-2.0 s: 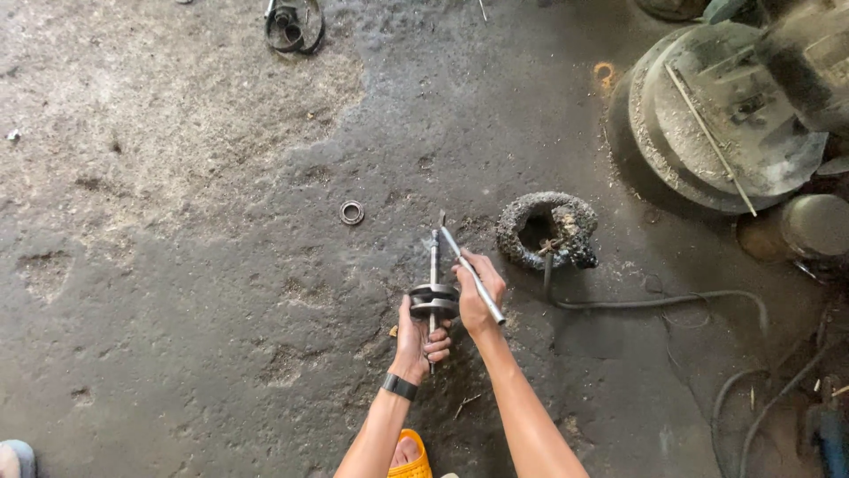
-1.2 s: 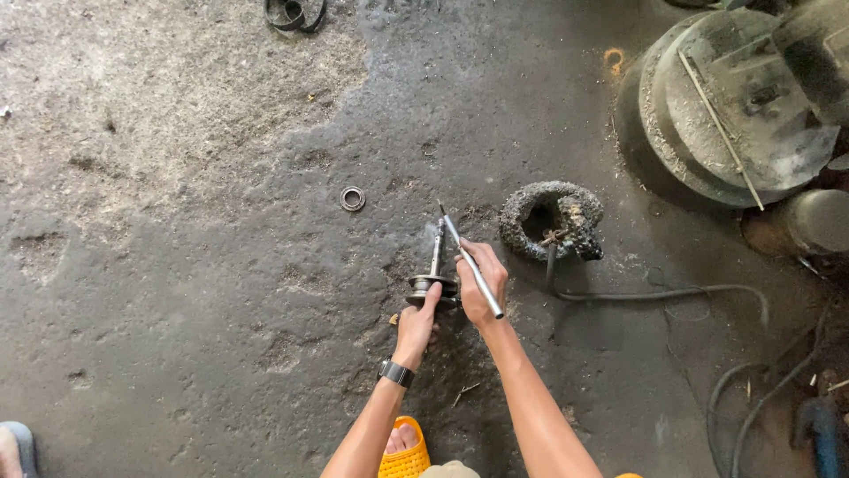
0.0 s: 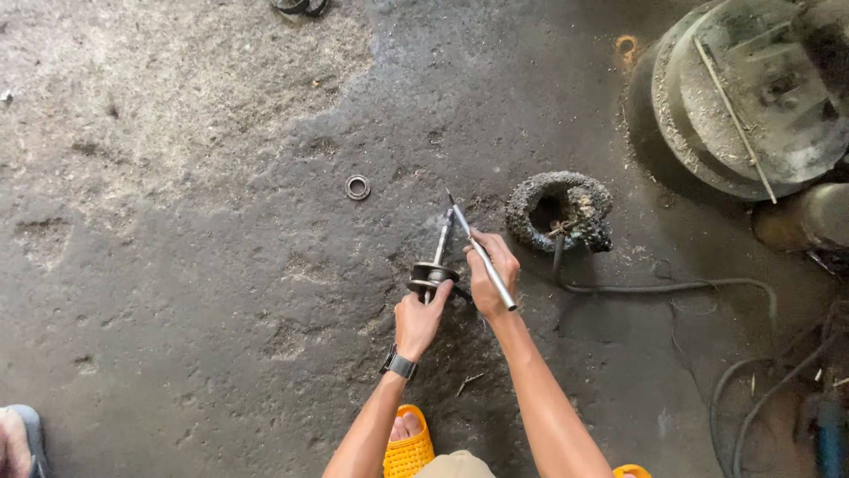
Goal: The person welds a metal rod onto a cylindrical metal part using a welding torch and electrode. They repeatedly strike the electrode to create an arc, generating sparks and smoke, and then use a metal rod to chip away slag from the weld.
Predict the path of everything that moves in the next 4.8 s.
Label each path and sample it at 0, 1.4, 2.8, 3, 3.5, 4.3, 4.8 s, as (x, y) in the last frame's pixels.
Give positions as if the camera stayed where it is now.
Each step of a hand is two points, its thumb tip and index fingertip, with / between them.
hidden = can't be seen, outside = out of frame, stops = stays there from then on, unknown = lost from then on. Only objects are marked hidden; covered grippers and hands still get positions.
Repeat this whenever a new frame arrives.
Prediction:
steel crankshaft: (435, 272) (434, 273) (430, 272) (431, 273) (432, 274) (358, 258) (563, 246)
small metal chipping hammer: (483, 256) (490, 248) (483, 247) (485, 251) (502, 267) (556, 350) (556, 350)
blue electrode holder with welding rod: (828, 422) (828, 422) (828, 422) (828, 422) (828, 422) (828, 422) (810, 394)
left hand: (447, 284)/(431, 305) (455, 290)/(424, 305) (455, 293)/(421, 307) (454, 295)/(420, 308) (453, 296)/(421, 308) (376, 277)/(345, 290) (569, 285)/(540, 253)
right hand: (474, 250)/(471, 231) (477, 246)/(477, 229) (472, 244)/(472, 228) (469, 246)/(470, 231) (493, 268)/(496, 250) (764, 403)/(772, 396) (803, 426)/(848, 428)

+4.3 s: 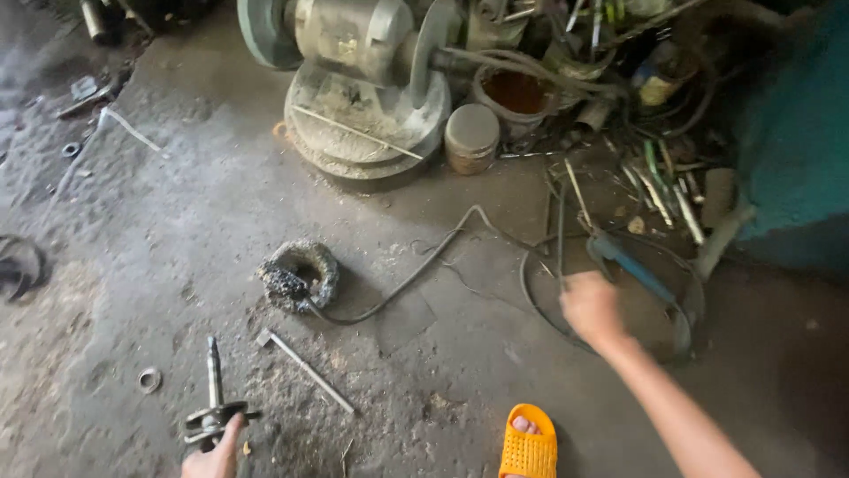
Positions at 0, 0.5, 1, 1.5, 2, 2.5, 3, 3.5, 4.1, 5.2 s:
steel crankshaft: (216, 416) (276, 306) (295, 302) (289, 311) stops
blue electrode holder with welding rod: (630, 266) (656, 251) (739, 278) (539, 271) (476, 355) (475, 358) (471, 358) stops
left hand: (239, 420)/(225, 451) (292, 331)/(275, 321) (304, 323)/(288, 323) (298, 325)/(292, 328) (303, 332)/(297, 321) (305, 329)/(290, 328) (306, 328)/(292, 331) (305, 330)/(295, 325) (305, 331)/(298, 329) (289, 315)/(290, 340)
right hand: (567, 295)/(568, 286) (672, 278)/(695, 257) (710, 216)/(707, 227) (532, 308)/(542, 287) (470, 378)/(489, 352) (471, 382)/(490, 355) (468, 383)/(484, 356) (464, 383)/(480, 354) (467, 379)/(486, 357) (462, 380)/(479, 351)

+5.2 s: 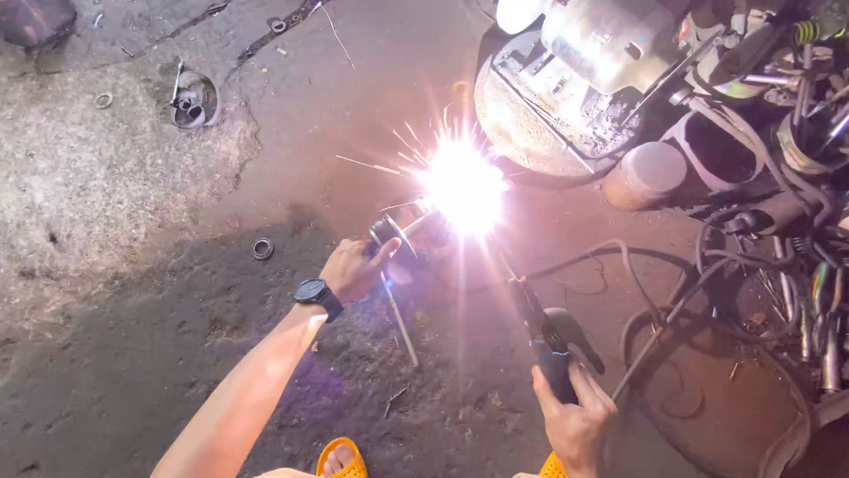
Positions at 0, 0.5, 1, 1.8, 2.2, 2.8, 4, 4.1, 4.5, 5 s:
right hand: (539, 371)/(567, 350) (542, 368)/(566, 352) (538, 368)/(560, 351) (533, 364)/(558, 343) (535, 363)/(559, 345) (533, 363)/(556, 344) (532, 360)/(554, 342) (532, 360)/(554, 341) (528, 361)/(549, 344) (532, 358)/(554, 340)

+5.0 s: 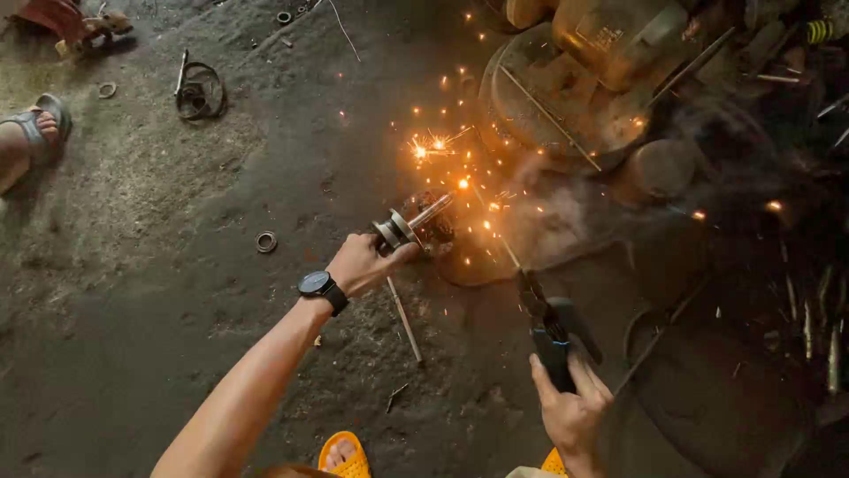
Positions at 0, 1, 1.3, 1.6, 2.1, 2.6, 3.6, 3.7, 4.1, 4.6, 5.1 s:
steel crankshaft: (401, 228) (401, 229) (401, 232) (410, 232) (398, 230) (348, 328) (337, 310) (338, 306) (349, 304) stops
small metal chipping hammer: (401, 311) (401, 311) (401, 311) (401, 311) (401, 311) (401, 311) (393, 266) (401, 275) (407, 269) (403, 269) (396, 269)
blue electrode holder with welding rod: (549, 339) (549, 339) (567, 346) (765, 366) (761, 371) (724, 367) stops
left hand: (408, 245)/(381, 265) (398, 232)/(391, 254) (402, 233)/(385, 256) (403, 235)/(388, 256) (415, 250)/(400, 265) (358, 342)/(354, 365) (331, 308)/(348, 339) (332, 305)/(348, 337) (335, 301)/(357, 331) stops
right hand: (536, 359)/(559, 341) (535, 359)/(564, 337) (556, 364)/(587, 348) (716, 394)/(763, 416) (748, 397)/(778, 384) (571, 386)/(565, 347) (373, 264)/(381, 259) (370, 256)/(375, 250) (376, 253)/(370, 249) (369, 254)/(367, 248) (363, 256)/(361, 251)

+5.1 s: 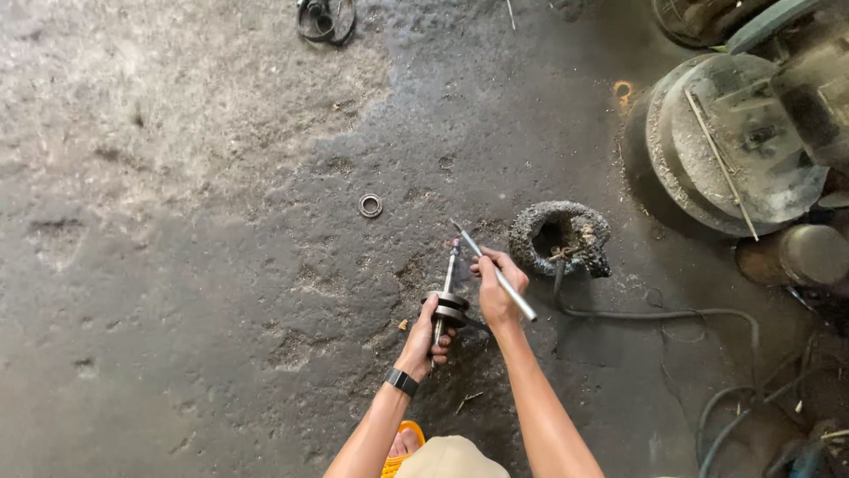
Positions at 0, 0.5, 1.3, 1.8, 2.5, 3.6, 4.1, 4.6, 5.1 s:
left hand: (430, 296)/(448, 333) (438, 300)/(446, 336) (444, 304)/(445, 335) (461, 314)/(449, 329) stops

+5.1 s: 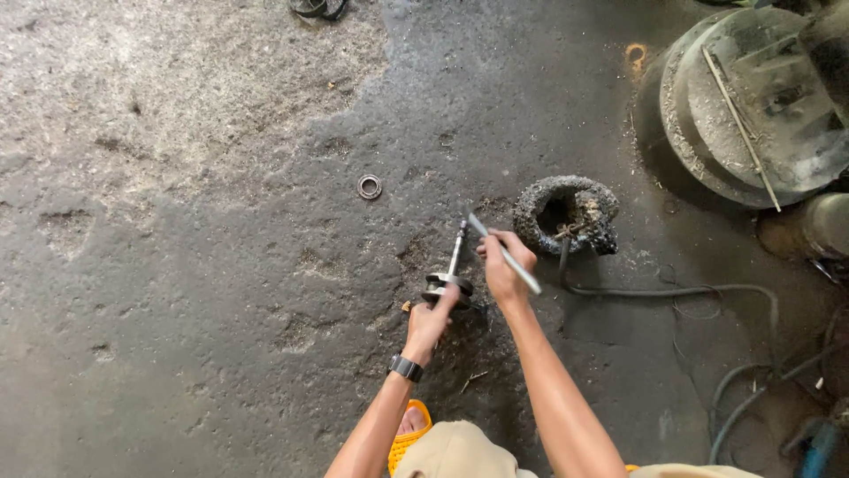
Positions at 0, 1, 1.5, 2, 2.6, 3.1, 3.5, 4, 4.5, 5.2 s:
steel crankshaft: (448, 281) (445, 280) (446, 280) (446, 278) (440, 277) (441, 277) (550, 227) (552, 220) (569, 220) (566, 229)
small metal chipping hammer: (503, 252) (499, 251) (500, 250) (512, 253) (502, 249) (480, 266) stops
blue electrode holder with welding rod: (823, 450) (823, 450) (823, 450) (823, 450) (823, 450) (823, 450) (823, 450) (812, 418) (848, 426) outside
left hand: (458, 295)/(451, 314) (459, 293)/(442, 316) (457, 290)/(442, 315) (448, 285)/(446, 311) (461, 299)/(425, 298) (463, 306)/(446, 303) (551, 259)/(529, 242) (567, 244)/(534, 241) (568, 224)/(524, 239) (578, 251)/(541, 244)
right hand: (490, 235)/(486, 227) (489, 237)/(485, 229) (491, 233)/(485, 229) (504, 237)/(499, 228) (494, 233)/(494, 225) (575, 363)/(568, 345) outside/(775, 467) (792, 440)/(824, 457) unknown

